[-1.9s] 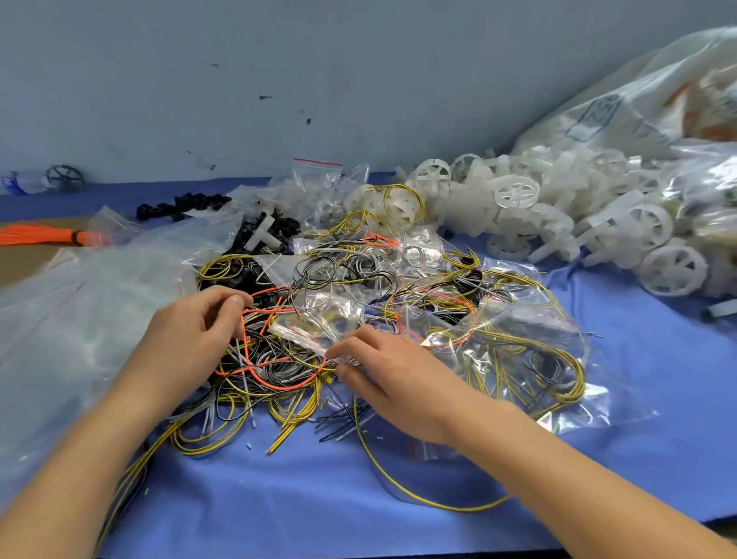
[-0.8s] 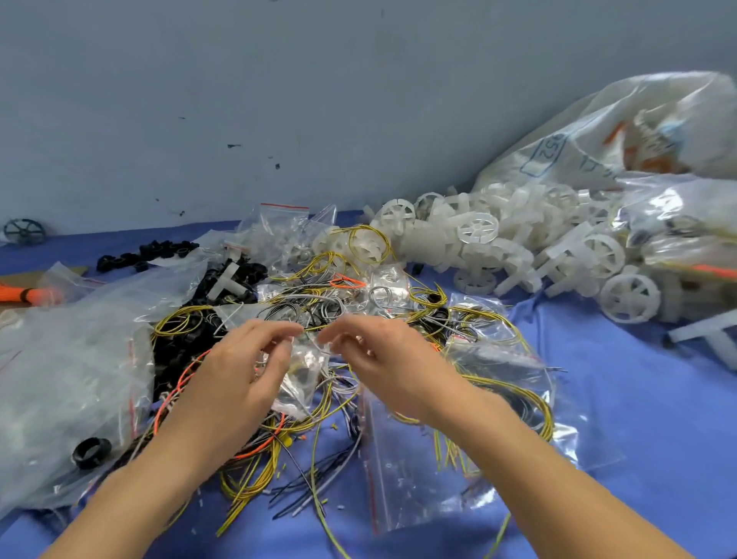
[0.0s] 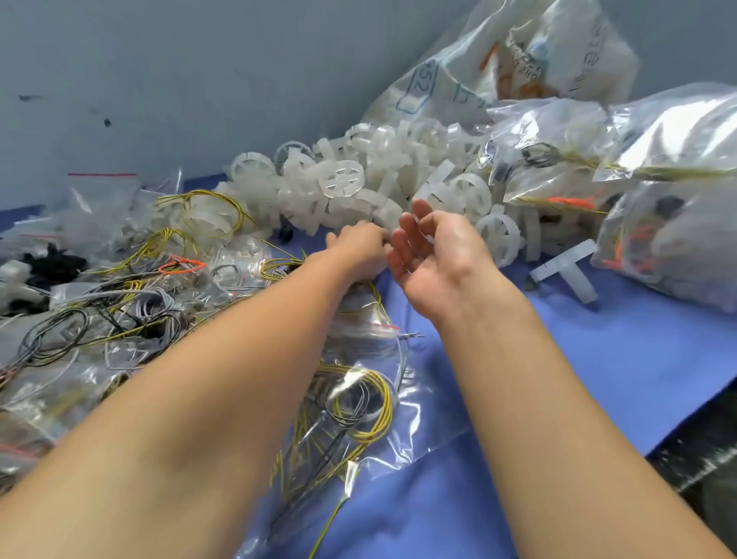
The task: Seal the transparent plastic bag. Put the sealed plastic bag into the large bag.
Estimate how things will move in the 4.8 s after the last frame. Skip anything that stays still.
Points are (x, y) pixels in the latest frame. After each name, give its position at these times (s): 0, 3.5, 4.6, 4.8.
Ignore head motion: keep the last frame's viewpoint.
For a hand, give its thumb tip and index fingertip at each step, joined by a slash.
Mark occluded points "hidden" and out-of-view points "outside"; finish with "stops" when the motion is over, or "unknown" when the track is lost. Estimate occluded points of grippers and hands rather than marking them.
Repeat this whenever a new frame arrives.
clear zip bag with red seal: (363, 426) (287, 447) (267, 417) (268, 416)
white plastic spoked wheel: hidden hidden (288, 353) (313, 360)
right hand: (417, 231)/(409, 204) (51, 457)/(60, 485) (245, 262)/(211, 253) (424, 240)/(417, 220)

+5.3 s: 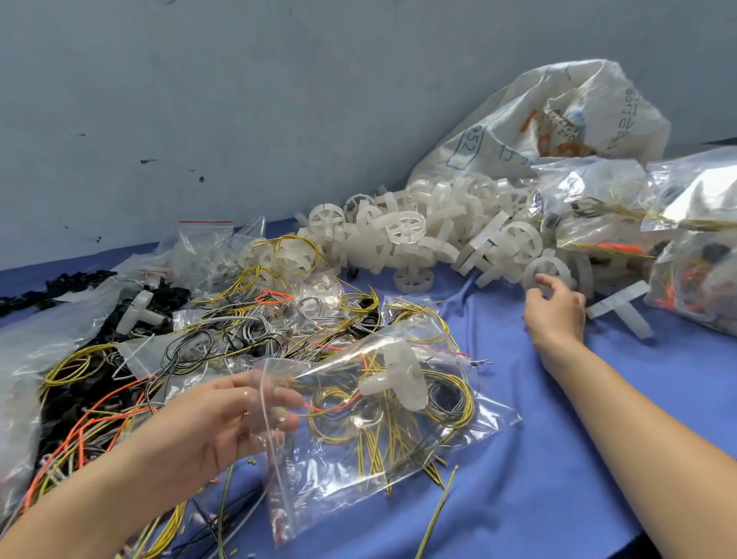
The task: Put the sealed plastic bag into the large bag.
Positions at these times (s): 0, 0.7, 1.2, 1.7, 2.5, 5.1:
clear zip bag with red seal: (374, 426) (331, 461) (331, 461) (331, 461) (331, 461) (359, 430)
white plastic spoked wheel: (547, 277) (135, 327) (29, 374) (153, 489) (187, 469) hidden
left hand: (270, 411)/(280, 397) (209, 314)/(236, 296) (163, 373)/(190, 387) (227, 456)/(248, 448) (258, 459)/(298, 436) unknown
right hand: (540, 291)/(539, 274) (304, 291)/(283, 283) (241, 322)/(225, 290) (267, 383)/(271, 414) (299, 369)/(273, 389) (436, 325)/(415, 318)

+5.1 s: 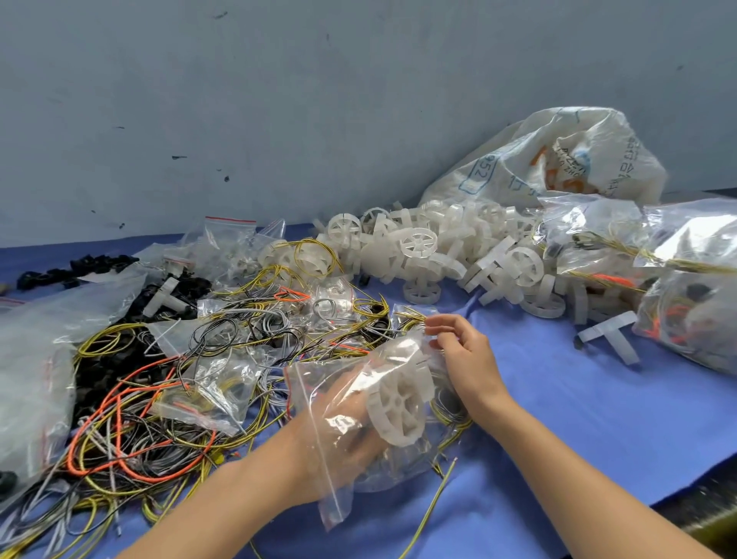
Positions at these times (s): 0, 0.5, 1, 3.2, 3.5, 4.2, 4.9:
clear zip bag with red seal: (368, 421) (366, 413) (370, 407) (418, 396) (376, 412) (381, 397) (381, 397)
white plastic spoked wheel: hidden (397, 407) (388, 393) hidden hidden hidden (409, 342)
small clear bag of metal parts: (210, 390) (210, 390) (210, 390) (210, 390) (210, 390) (210, 390) (180, 388)
right hand: (443, 334)/(425, 325) (431, 336)/(411, 332) (413, 337)/(405, 316) (324, 374)/(298, 371) (387, 308)/(363, 309) (323, 302)/(301, 303) (205, 401)/(211, 396)

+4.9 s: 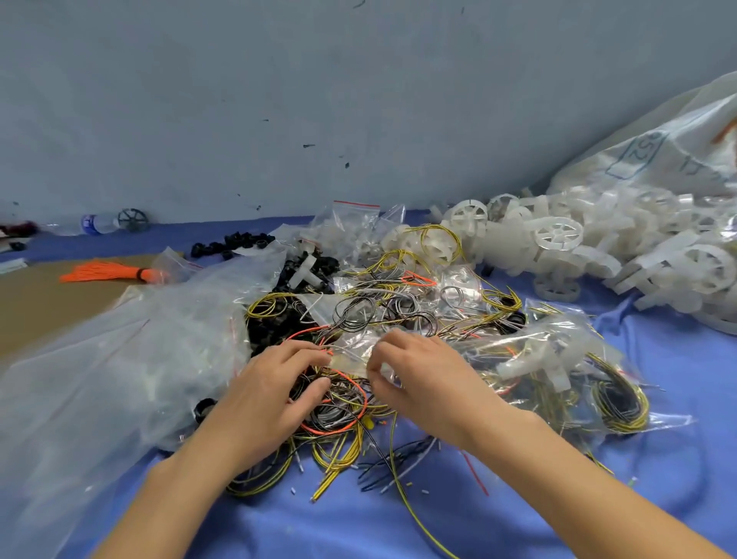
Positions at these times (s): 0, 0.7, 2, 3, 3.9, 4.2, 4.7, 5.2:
clear zip bag with red seal: (547, 386) (547, 386) (547, 386) (547, 386) (549, 400) (573, 401) (603, 399) (540, 424)
small clear bag of metal parts: (355, 355) (385, 331) (393, 351) (387, 336) (408, 390) (476, 414) hidden hidden
left hand: (329, 380)/(334, 362) (395, 363)/(409, 349) (344, 339)/(381, 353) (372, 335)/(375, 323) (390, 384)/(392, 393) (465, 403)/(470, 420) (472, 450)/(491, 440) (473, 413)/(477, 439)
right hand: (367, 370)/(367, 366) (402, 242)/(394, 255) (410, 340)/(390, 345) (376, 348)/(373, 318) (485, 378)/(450, 391) (480, 370)/(473, 389) (480, 352)/(472, 376) (442, 333)/(448, 341)

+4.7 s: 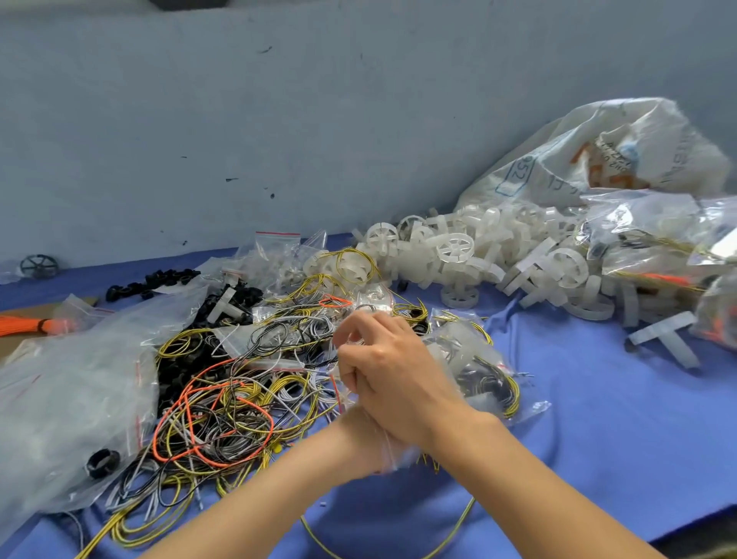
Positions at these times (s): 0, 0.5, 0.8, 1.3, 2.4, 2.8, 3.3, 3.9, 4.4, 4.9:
clear zip bag with red seal: (449, 392) (412, 420) (396, 415) (355, 306) (299, 340) (294, 340) (285, 349) (275, 353) (269, 355) (254, 355)
white plastic spoked wheel: (375, 361) (375, 361) (375, 361) (359, 340) (304, 381) (296, 377) (279, 384) (275, 386) (268, 388) (253, 394)
white plastic spoked wheel: (458, 346) (447, 348) (439, 349) (424, 352) (367, 409) (368, 407) (366, 414) (364, 414) (360, 415) (355, 412)
small clear bag of metal parts: hidden hidden hidden (333, 352) (281, 393) (279, 391) (280, 396) (274, 403) (266, 407) (255, 415)
left hand: (371, 457)/(384, 444) (356, 421)/(367, 446) (391, 473)/(401, 478) (274, 311)/(283, 311) (232, 272)/(226, 252) (236, 271)/(231, 249) (260, 279)/(264, 255) (264, 278)/(271, 279) (274, 282)/(276, 283) (266, 283)/(266, 291)
right hand: (352, 365)/(351, 388) (333, 351)/(347, 358) (329, 370)/(361, 377) (386, 199)/(382, 211) (354, 250)/(349, 258) (354, 228)/(354, 227) (282, 281)/(292, 280) (284, 274)/(273, 271) (276, 278)/(277, 277) (292, 266)/(290, 268)

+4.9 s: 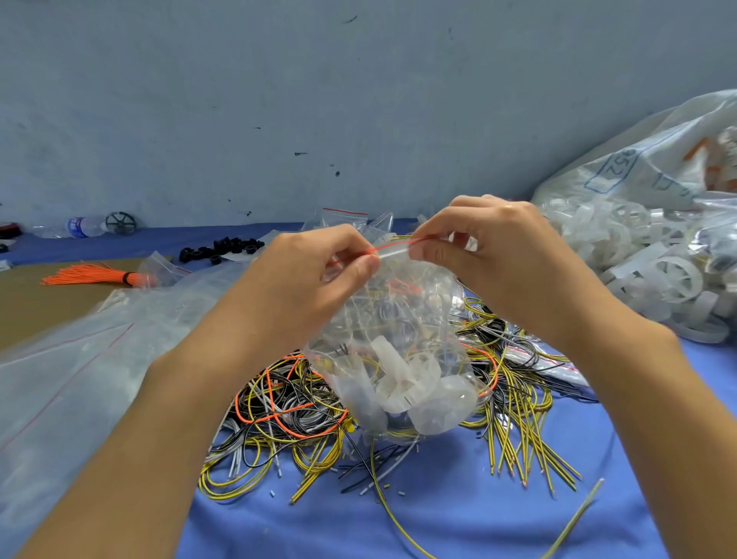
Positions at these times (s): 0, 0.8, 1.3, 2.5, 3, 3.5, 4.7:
clear zip bag with red seal: (391, 334) (385, 339) (383, 339) (401, 326) (474, 258) outside hidden
white plastic spoked wheel: (400, 376) (395, 380) (393, 385) (412, 370) (482, 318) outside hidden
white plastic spoked wheel: (442, 405) (438, 408) (438, 409) (450, 405) (524, 363) outside hidden
small clear bag of metal parts: (359, 394) (345, 402) (343, 405) (371, 394) (436, 345) outside hidden
left hand: (380, 259)/(377, 267) (400, 241)/(398, 253) (408, 239)/(405, 255) (346, 262)/(341, 276) (351, 197)/(351, 198) outside outside
right hand: (409, 244)/(404, 246) (404, 229)/(388, 232) (393, 236)/(383, 238) (455, 203)/(450, 216) (596, 122)/(585, 142) outside outside

